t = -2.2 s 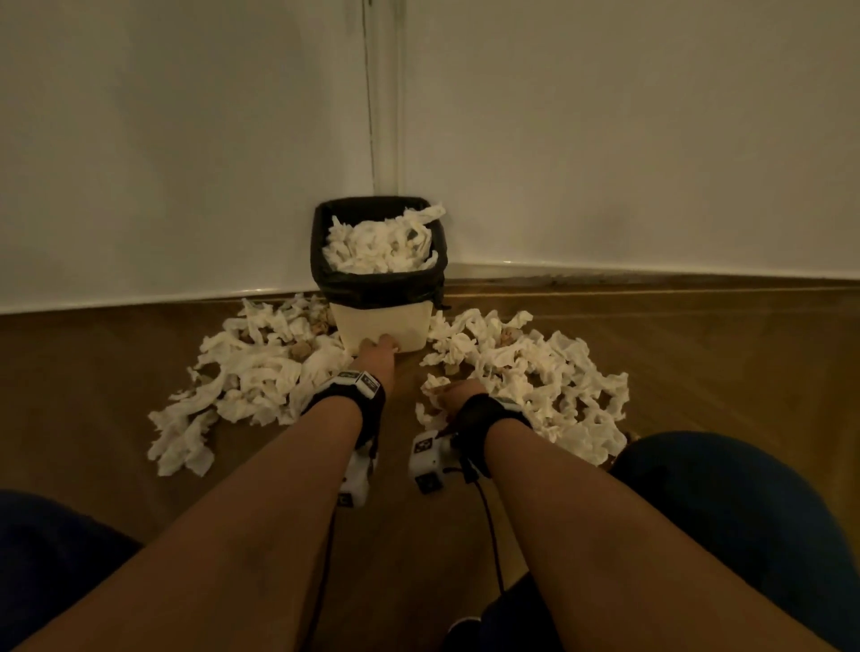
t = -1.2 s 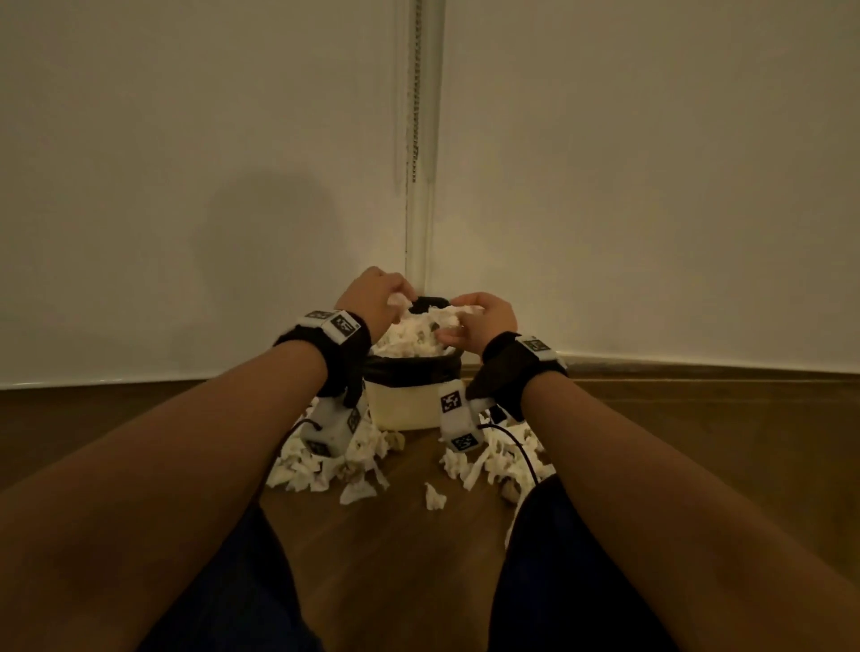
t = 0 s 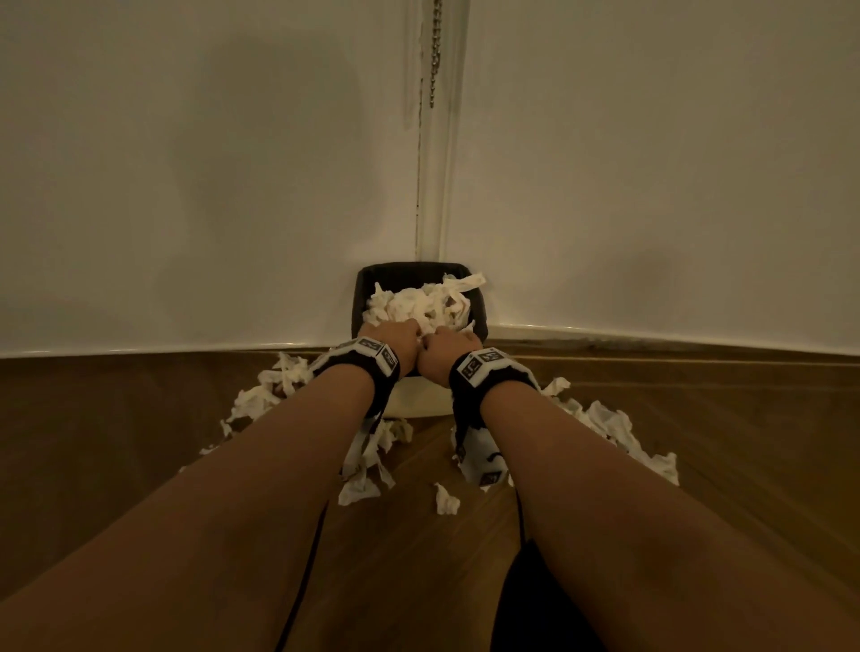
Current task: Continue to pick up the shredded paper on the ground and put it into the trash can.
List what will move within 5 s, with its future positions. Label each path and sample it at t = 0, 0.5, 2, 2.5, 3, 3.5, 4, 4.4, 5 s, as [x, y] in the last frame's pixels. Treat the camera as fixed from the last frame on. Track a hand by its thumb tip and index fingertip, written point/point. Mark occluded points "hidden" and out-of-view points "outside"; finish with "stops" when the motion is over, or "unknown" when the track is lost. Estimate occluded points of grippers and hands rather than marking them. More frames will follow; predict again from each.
small white paper scrap: [446, 500] [446, 500] hidden hidden [425, 343] [394, 295] [390, 293] hidden hidden
crumpled white paper wad: hidden hidden hidden [512, 410] [521, 336] [519, 309] [495, 280] [462, 284] hidden
left hand: [416, 344]/[411, 336] [429, 336]/[421, 334] [445, 489]/[439, 484] [423, 441]/[425, 436] [416, 340]/[423, 326] [391, 283]/[413, 283] [376, 286]/[399, 277] [392, 319]/[405, 298] [413, 354]/[409, 339]
right hand: [417, 352]/[420, 345] [461, 314]/[468, 308] [470, 484]/[472, 480] [502, 392]/[497, 404] [497, 331]/[489, 316] [534, 297]/[491, 273] [499, 272]/[495, 256] [469, 290]/[462, 274] [408, 324]/[410, 319]

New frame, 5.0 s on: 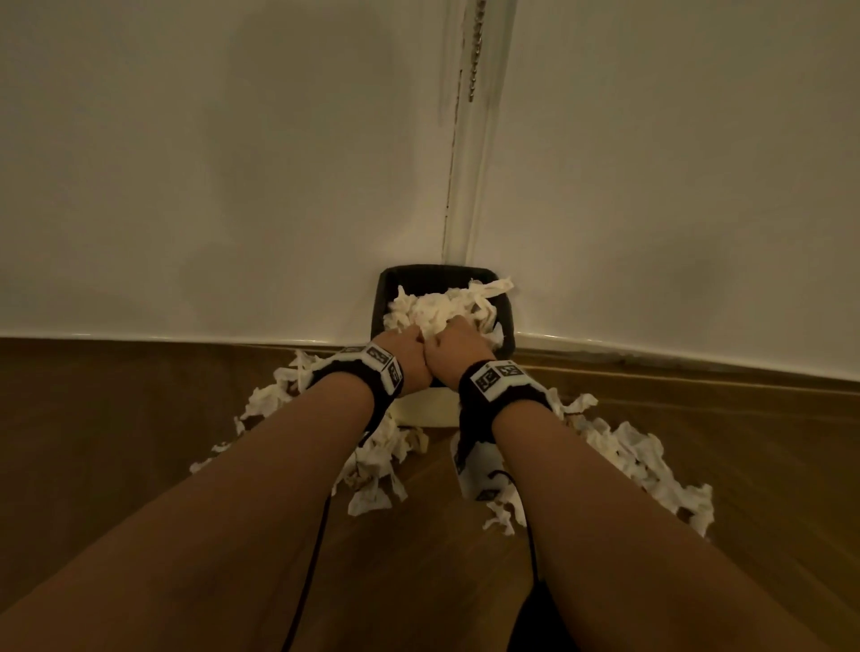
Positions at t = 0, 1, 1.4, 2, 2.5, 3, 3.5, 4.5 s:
crumpled brown paper with white shred: [417, 440] [417, 440] [417, 440] [417, 440] [403, 450] [414, 459] [422, 460] [462, 391]
white and brown paper wad: hidden hidden hidden hidden hidden [334, 469] [347, 493] [344, 414]
left hand: [435, 364]/[431, 347] [369, 467]/[365, 451] [370, 502]/[372, 464] [350, 463]/[352, 445] [330, 436]/[337, 461] [339, 470]/[327, 462] [332, 477]/[332, 461] [348, 410]/[357, 411]
right hand: [431, 333]/[433, 326] [385, 405]/[403, 427] [426, 455]/[427, 461] [429, 451]/[433, 444] [401, 457]/[405, 438] [407, 460]/[416, 467] [422, 461]/[418, 444] [458, 350]/[457, 379]

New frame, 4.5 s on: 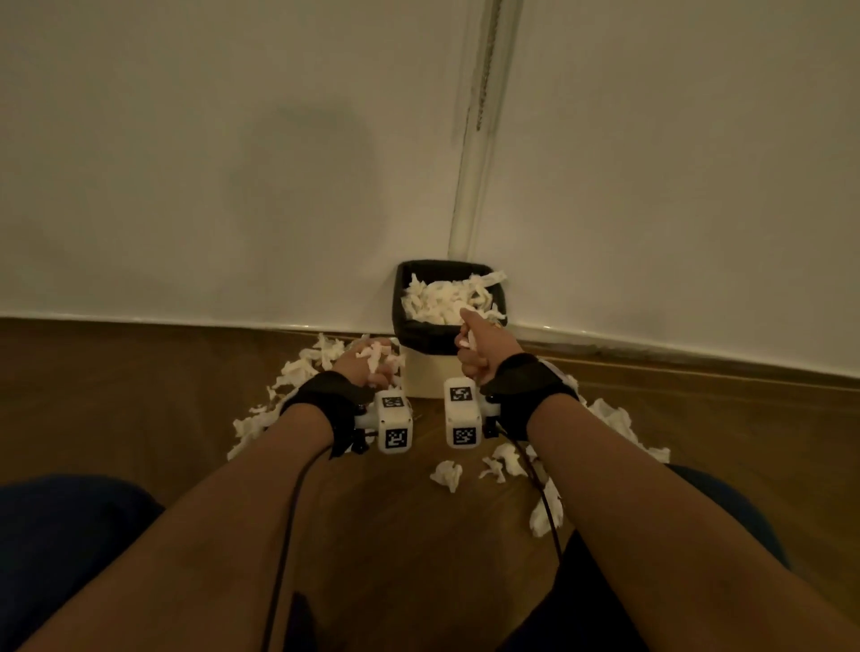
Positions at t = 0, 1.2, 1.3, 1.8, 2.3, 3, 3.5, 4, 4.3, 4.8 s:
crumpled brown paper with white shred: [468, 339] [565, 275] [561, 270] [555, 276] [500, 280] hidden hidden hidden hidden hidden
white and brown paper wad: [378, 358] hidden hidden [434, 274] [428, 291] hidden hidden hidden hidden hidden
left hand: [380, 357]/[389, 353] [433, 271]/[434, 262] [435, 270]/[434, 251] [444, 290]/[439, 269] [429, 299]/[440, 286] [442, 320]/[437, 315] [439, 324]/[434, 328] [448, 321]/[438, 329] [425, 314]/[425, 312] [466, 415]/[467, 409]
right hand: [464, 312]/[464, 332] [560, 257]/[551, 252] [565, 259]/[559, 253] [547, 271]/[554, 259] [511, 285]/[508, 274] [468, 307]/[470, 295] [450, 324]/[453, 326] [447, 320]/[453, 323] [461, 304]/[463, 305] [505, 394]/[499, 393]

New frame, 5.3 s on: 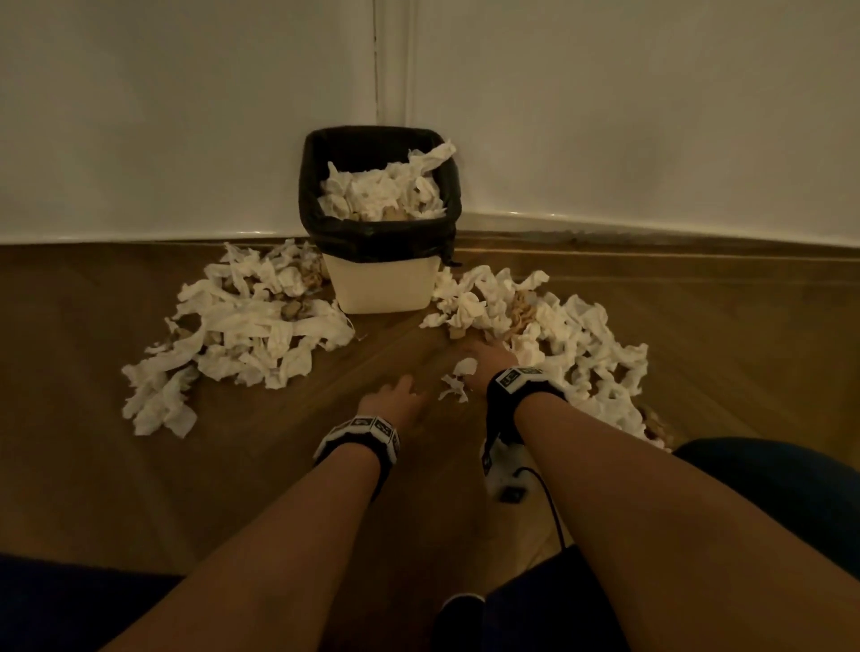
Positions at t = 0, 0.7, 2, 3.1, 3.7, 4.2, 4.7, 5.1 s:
crumpled white paper scrap: hidden hidden [348, 341] [353, 153] [339, 162] hidden hidden hidden
small cluster of white paper scraps: [460, 378] [433, 396] [460, 315] [438, 154] [421, 156] hidden hidden hidden
left hand: [418, 426]/[418, 402] [387, 415]/[394, 413] [335, 338]/[351, 331] [357, 153]/[360, 146] [340, 151]/[345, 159] [248, 250]/[257, 268] [183, 355]/[194, 347] [132, 404]/[118, 378]
right hand: [462, 369]/[462, 345] [444, 392]/[440, 386] [460, 300]/[464, 307] [436, 158]/[439, 165] [408, 161]/[425, 148] [339, 164]/[339, 174] [282, 299]/[287, 297] [293, 339]/[264, 333]

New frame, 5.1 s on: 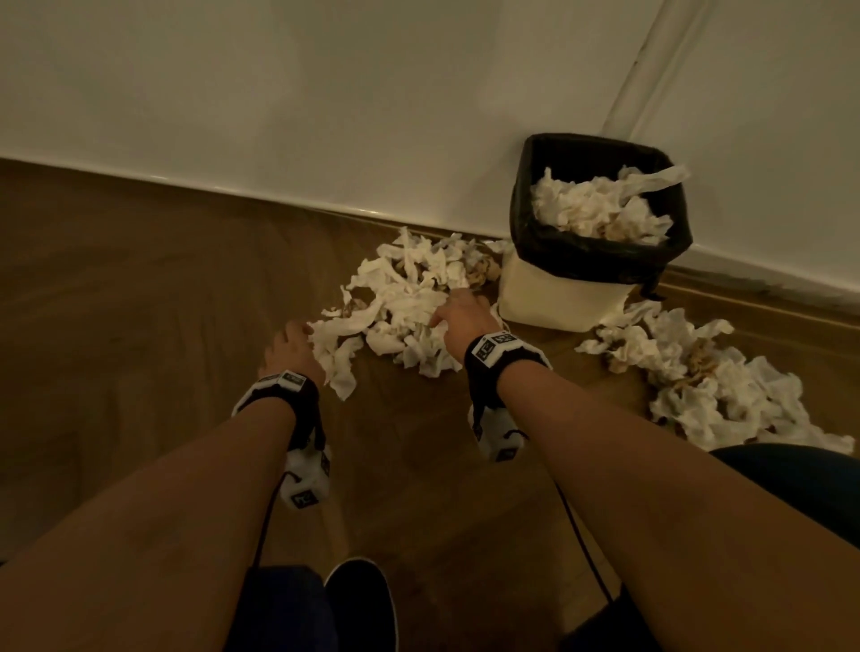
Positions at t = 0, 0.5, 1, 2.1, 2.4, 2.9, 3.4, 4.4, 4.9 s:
long crumpled white paper strip: [335, 356] [339, 356] [343, 346] outside outside outside outside [654, 114] [658, 140]
twisted white paper piece: hidden [434, 335] [448, 324] [845, 80] [842, 107] outside outside [837, 154] [718, 174]
left hand: [313, 361]/[305, 334] [348, 379]/[336, 355] [340, 356]/[337, 347] [609, 65]/outside outside outside outside [619, 110]/[641, 102] [657, 151]/[643, 140]
right hand: [461, 337]/[433, 323] [446, 342]/[445, 330] [464, 317]/[450, 314] outside outside outside outside [849, 142]/[826, 118] [703, 178]/[714, 170]

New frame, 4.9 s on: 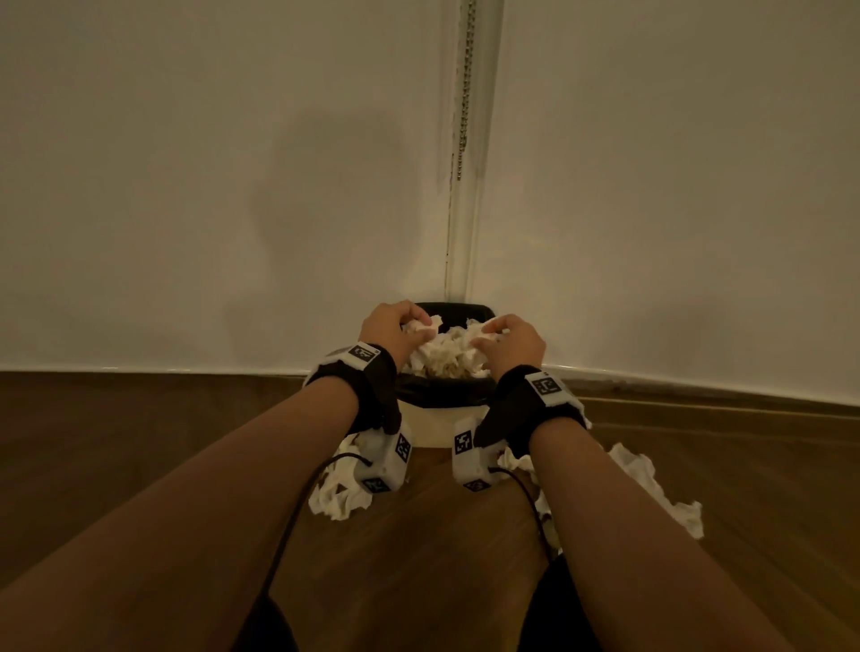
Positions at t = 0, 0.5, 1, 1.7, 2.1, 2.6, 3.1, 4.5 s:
bunch of white paper strips: hidden hidden hidden hidden hidden [366, 467] [366, 467] [347, 466]
left hand: [433, 329]/[427, 322] [433, 354]/[434, 346] [434, 363]/[432, 363] [374, 345]/[377, 338] [327, 399]/[333, 397] [296, 480]/[309, 474] [261, 496]/[255, 479] [255, 484]/[249, 478]
right hand: [476, 336]/[483, 331] [495, 331]/[497, 319] [442, 355]/[443, 346] [451, 332]/[451, 330] [394, 343]/[406, 369] [358, 427]/[362, 436] [333, 491]/[334, 471] [363, 461]/[370, 459]

